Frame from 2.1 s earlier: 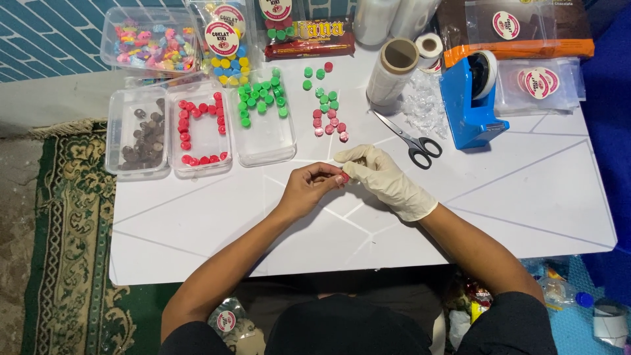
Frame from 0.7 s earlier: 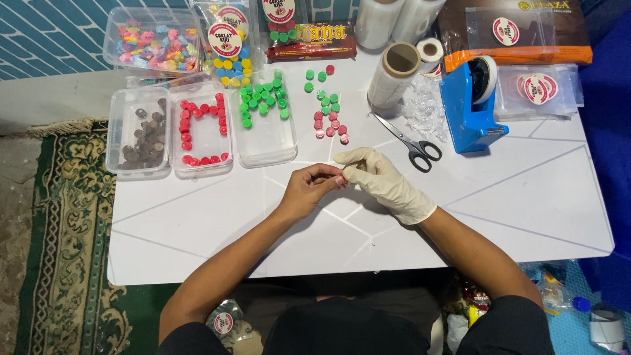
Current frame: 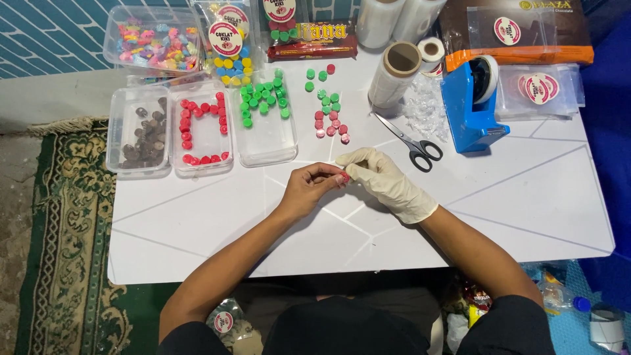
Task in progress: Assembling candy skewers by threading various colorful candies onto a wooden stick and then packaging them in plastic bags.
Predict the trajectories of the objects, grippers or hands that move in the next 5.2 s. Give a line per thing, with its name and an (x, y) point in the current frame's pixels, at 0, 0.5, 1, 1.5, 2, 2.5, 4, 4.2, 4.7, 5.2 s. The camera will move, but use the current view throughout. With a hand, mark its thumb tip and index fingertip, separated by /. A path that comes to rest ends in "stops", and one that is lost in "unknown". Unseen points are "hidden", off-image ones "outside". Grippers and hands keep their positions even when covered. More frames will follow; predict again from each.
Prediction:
right hand: (345, 168)/(340, 156) (346, 170)/(342, 156) (343, 174)/(341, 154) (345, 176)/(342, 157) (346, 175)/(344, 158) (334, 179)/(335, 164) (339, 172)/(345, 163) stops

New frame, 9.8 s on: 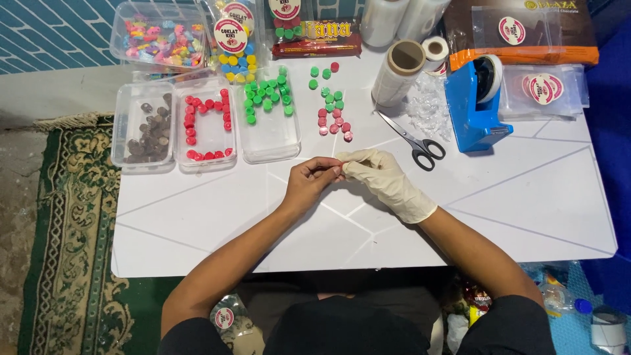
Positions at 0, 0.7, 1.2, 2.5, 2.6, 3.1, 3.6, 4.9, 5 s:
small red wrapped candy: (340, 172) (340, 167) (341, 166) (337, 141) (335, 132) (328, 127) stops
left hand: (341, 170)/(340, 163) (342, 169)/(340, 160) (340, 168)/(340, 159) (343, 165)/(336, 151) (343, 165)/(337, 146) (341, 165)/(332, 136) (341, 164)/(331, 134) (338, 168)/(339, 155) (337, 165)/(338, 150)
right hand: (337, 165)/(338, 158) (344, 159)/(338, 155) (343, 163)/(339, 153) (347, 155)/(344, 155) (348, 155)/(345, 156) (345, 157)/(342, 156) (344, 157)/(340, 156) (384, 78)/(413, 33) (387, 74)/(424, 33)

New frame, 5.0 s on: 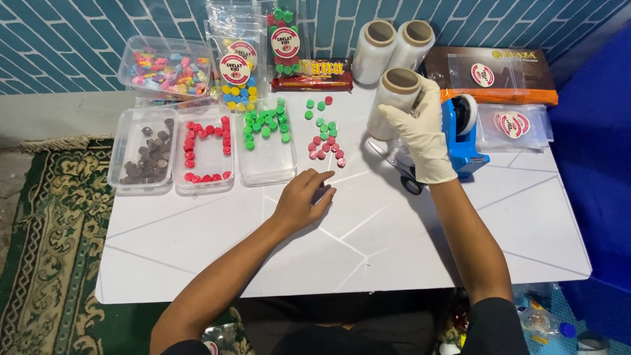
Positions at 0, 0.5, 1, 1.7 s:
roll of clear plastic wrap: (393, 105) (353, 189) (353, 192) (350, 197)
left hand: (332, 190)/(333, 175) (329, 186)/(332, 192) (319, 182)/(325, 191) (319, 182)/(321, 186)
right hand: (378, 108)/(410, 75) (335, 179)/(359, 159) (338, 178)/(359, 164) (343, 190)/(362, 155)

